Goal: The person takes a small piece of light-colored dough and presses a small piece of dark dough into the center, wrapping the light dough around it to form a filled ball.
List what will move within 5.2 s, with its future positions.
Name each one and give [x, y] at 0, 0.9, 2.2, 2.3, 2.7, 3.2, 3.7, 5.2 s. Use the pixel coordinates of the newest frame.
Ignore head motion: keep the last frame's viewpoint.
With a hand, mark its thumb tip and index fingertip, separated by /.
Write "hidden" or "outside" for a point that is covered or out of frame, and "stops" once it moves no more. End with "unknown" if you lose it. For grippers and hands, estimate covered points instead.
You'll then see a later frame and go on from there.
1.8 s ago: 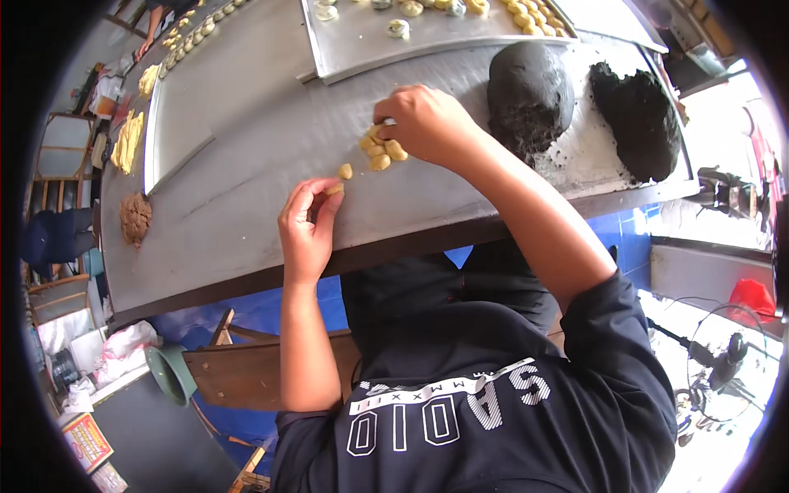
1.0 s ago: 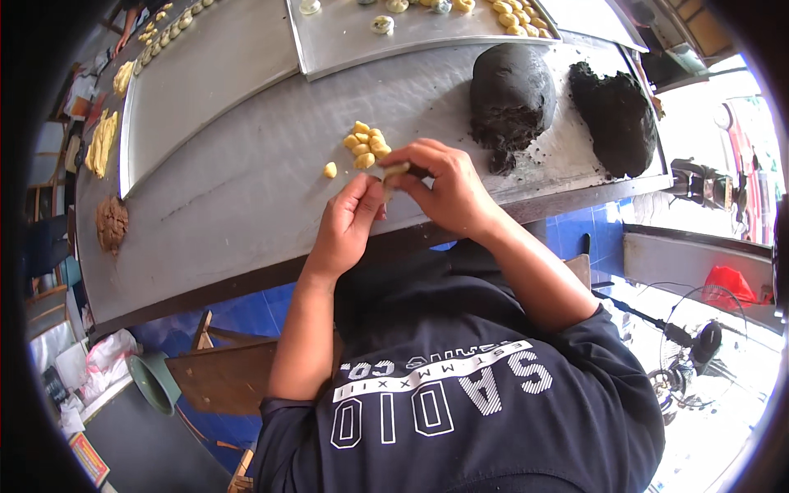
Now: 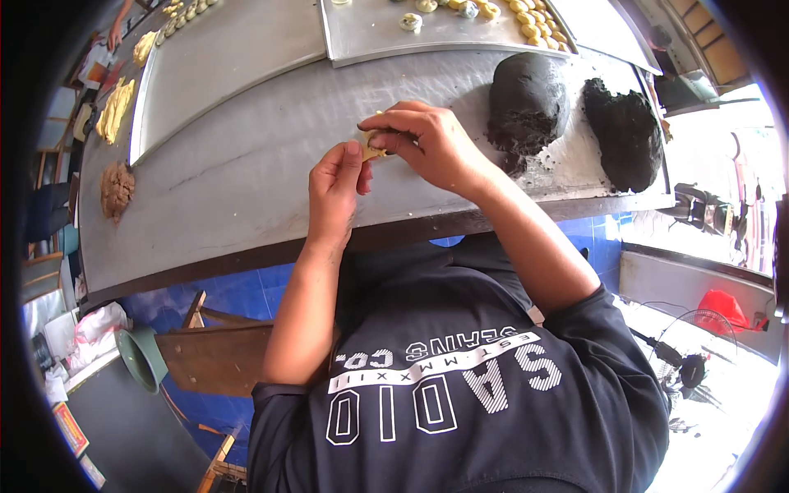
small light dough piece: [369, 152] [359, 162] [407, 185] [404, 185] [407, 189] [408, 188] [410, 188] [471, 158]
small dark dough piece: hidden hidden hidden hidden hidden hidden [495, 177] [453, 169]
left hand: [351, 142]/[373, 155] [365, 165]/[359, 150] [398, 188]/[401, 178] [394, 189]/[398, 178] [442, 133]/[419, 134] [468, 142]/[457, 134] [385, 181]/[377, 180] [436, 167]/[429, 137]
right hand: [375, 148]/[367, 125] [510, 172]/[504, 155] [490, 168]/[499, 157] [494, 174]/[507, 164] [508, 177]/[508, 173] [497, 168]/[499, 159] [504, 187]/[504, 170] [467, 190]/[469, 176]

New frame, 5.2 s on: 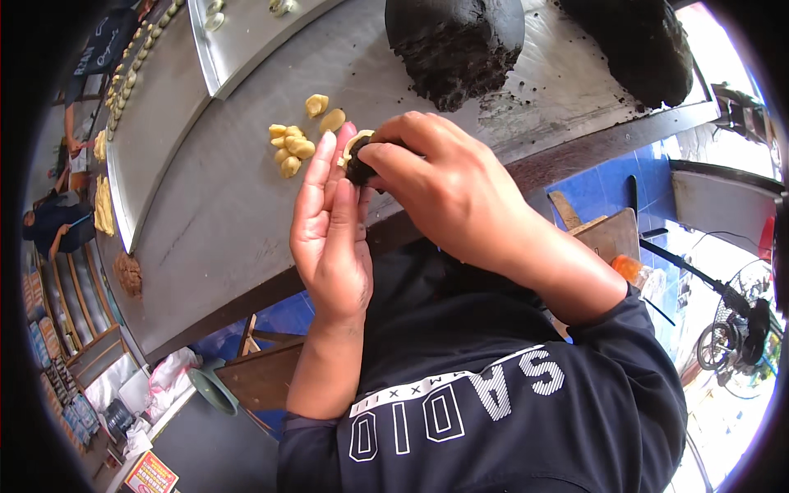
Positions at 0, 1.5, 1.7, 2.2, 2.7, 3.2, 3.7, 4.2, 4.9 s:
small light dough piece: [353, 149] [328, 187] [328, 187] [354, 218] [354, 233] [359, 215] [364, 197] [369, 180] [359, 211]
small dark dough piece: [360, 164] [333, 184] [339, 181] [364, 227] [361, 236] hidden hidden hidden hidden
left hand: [331, 173]/[323, 132] [294, 168]/[344, 162] [305, 173]/[341, 167] [419, 232]/[374, 195] [398, 223]/[373, 214] [387, 226]/[358, 232] [330, 169]/[350, 200] [361, 182]/[348, 131] [362, 208]/[352, 169]
right hand: [390, 185]/[380, 167] [466, 128]/[445, 100] [442, 139]/[436, 131] [393, 211]/[371, 193] [368, 220]/[329, 182] [480, 149]/[468, 123] [454, 132]/[453, 123] [473, 130]/[461, 121] [448, 141]/[430, 102]

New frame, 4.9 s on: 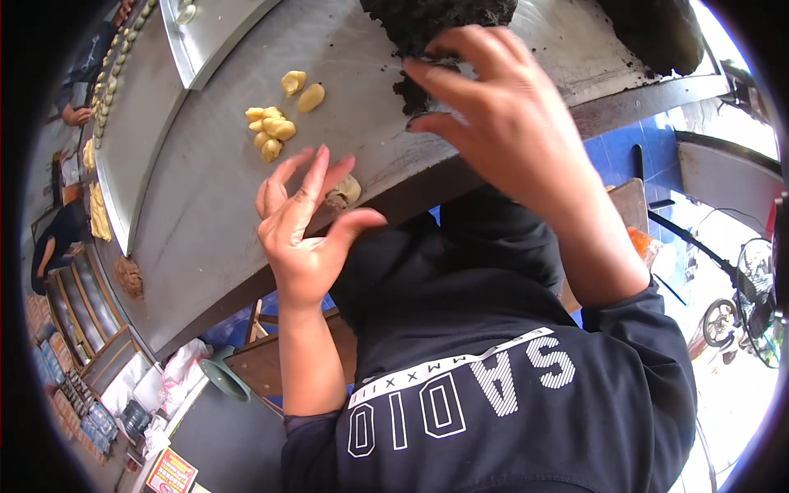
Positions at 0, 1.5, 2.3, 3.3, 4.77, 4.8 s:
small light dough piece: [343, 191] [314, 205] hidden [354, 161] [341, 183] [334, 194]
small dark dough piece: [412, 95] [424, 88] [422, 85] [455, 83] [437, 94] [434, 98]
left hand: [349, 186]/[334, 145] [356, 226]/[312, 184] [398, 193]/[371, 167] [350, 169]/[343, 108] [336, 166]/[331, 156] [332, 182]/[327, 167]
right hand: [438, 108]/[414, 66] [442, 105]/[418, 92] [367, 206]/[319, 169] [466, 99]/[448, 69] [453, 110]/[435, 93] [450, 110]/[432, 91]

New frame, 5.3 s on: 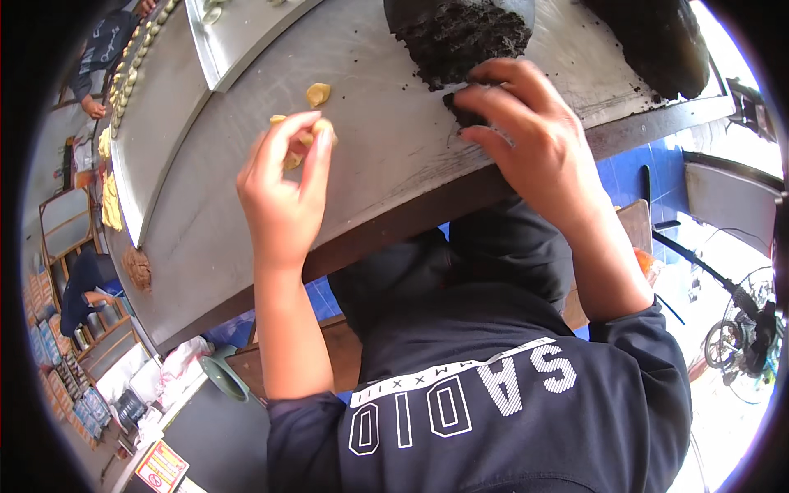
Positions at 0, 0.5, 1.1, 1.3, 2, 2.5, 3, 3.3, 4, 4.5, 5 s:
small light dough piece: [320, 129] [343, 183] [353, 178] [345, 179] [340, 182] [339, 187] [338, 193] [335, 185] [346, 187] [364, 222] [354, 194]
small dark dough piece: [464, 110] [460, 119] [455, 130] [461, 130] [468, 129] [471, 129] [473, 129] [474, 129] [362, 188] [371, 220] [351, 191]
left hand: [331, 133]/[326, 126] [334, 187]/[336, 161] [347, 168]/[335, 162] [349, 179]/[343, 165] [338, 189]/[336, 172] [424, 100]/[396, 107] [324, 80]/[335, 92] [317, 182]/[312, 179] [379, 183]/[362, 152] [423, 251]/[387, 204] [312, 174]/[347, 175]
right hand: [472, 134]/[473, 107] [453, 129]/[458, 116] [451, 136]/[458, 120] [451, 135]/[458, 120] [456, 146]/[464, 124] [452, 130]/[460, 116] [459, 124]/[456, 110] [485, 146]/[472, 126] [387, 199]/[377, 169] [384, 210]/[358, 157] [466, 120]/[469, 116]

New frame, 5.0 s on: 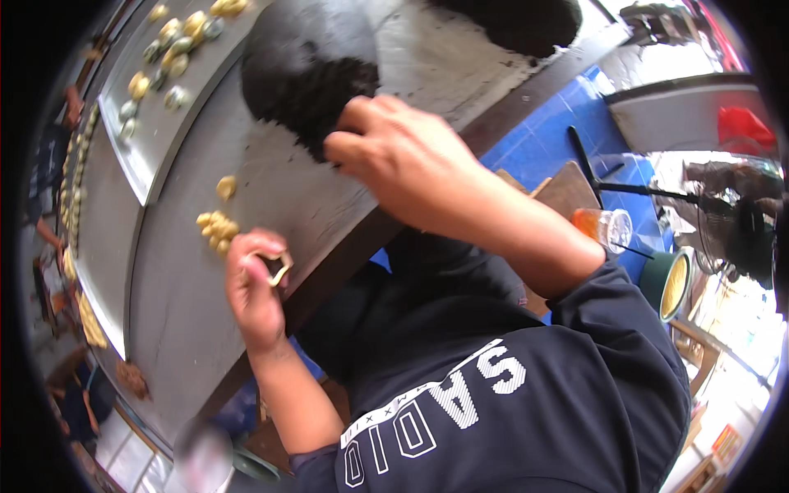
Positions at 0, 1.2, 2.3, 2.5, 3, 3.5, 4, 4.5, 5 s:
small light dough piece: [276, 267] [260, 278] [265, 271] [278, 257] [296, 273] [285, 268] [288, 268] [284, 272] [281, 269]
small dark dough piece: hidden hidden hidden hidden hidden [333, 180] [336, 161] [340, 138] [325, 140]
left hand: [242, 260]/[273, 250] [284, 267]/[291, 273] [275, 259]/[269, 255] [283, 262]/[270, 236] [301, 276]/[276, 232] [291, 265]/[261, 228] [296, 271]/[281, 261] [294, 269]/[259, 238] [286, 275]/[279, 277]
right hand: [354, 168]/[355, 164] [333, 171]/[328, 160] [400, 150]/[383, 141] [368, 165]/[338, 156] [345, 171]/[333, 167] [365, 193]/[330, 186] [365, 174]/[342, 168] [366, 163]/[334, 151] [346, 157]/[324, 147]

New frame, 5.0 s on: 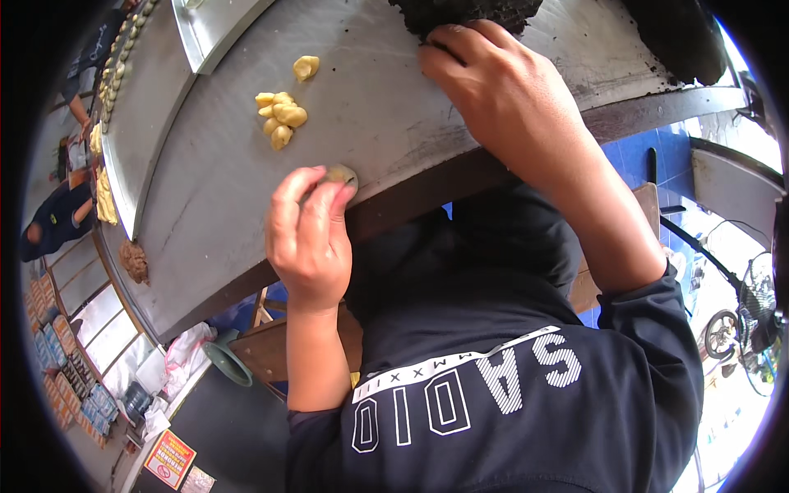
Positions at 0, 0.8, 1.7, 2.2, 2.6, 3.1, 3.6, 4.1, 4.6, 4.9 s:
small light dough piece: [340, 180] [237, 90] hidden hidden hidden hidden hidden hidden hidden hidden
small light dough piece: [306, 68] [306, 68] hidden hidden [327, 169] [340, 152] [346, 149] [335, 135] [331, 123] [330, 169]
small dark dough piece: [441, 52] [465, 86] [470, 77] [473, 73] [499, 88] [465, 99] [444, 109] [402, 129] [356, 125] [355, 168]
left hand: [342, 188]/[332, 189] [243, 143]/[223, 113] [358, 133]/[344, 115] [410, 97]/[382, 118] [323, 171]/[306, 164] [336, 140]/[322, 118] [350, 145]/[348, 121] [308, 135]/[320, 115] [314, 151]/[321, 95] [385, 162]/[354, 138]
right hand: [460, 79]/[437, 59] [477, 108]/[459, 89] [461, 97]/[471, 85] [476, 91]/[487, 81] [507, 100]/[508, 69] [485, 122]/[469, 83] [463, 126]/[445, 94] [423, 150]/[404, 129] [396, 156]/[355, 121] [394, 184]/[364, 157]

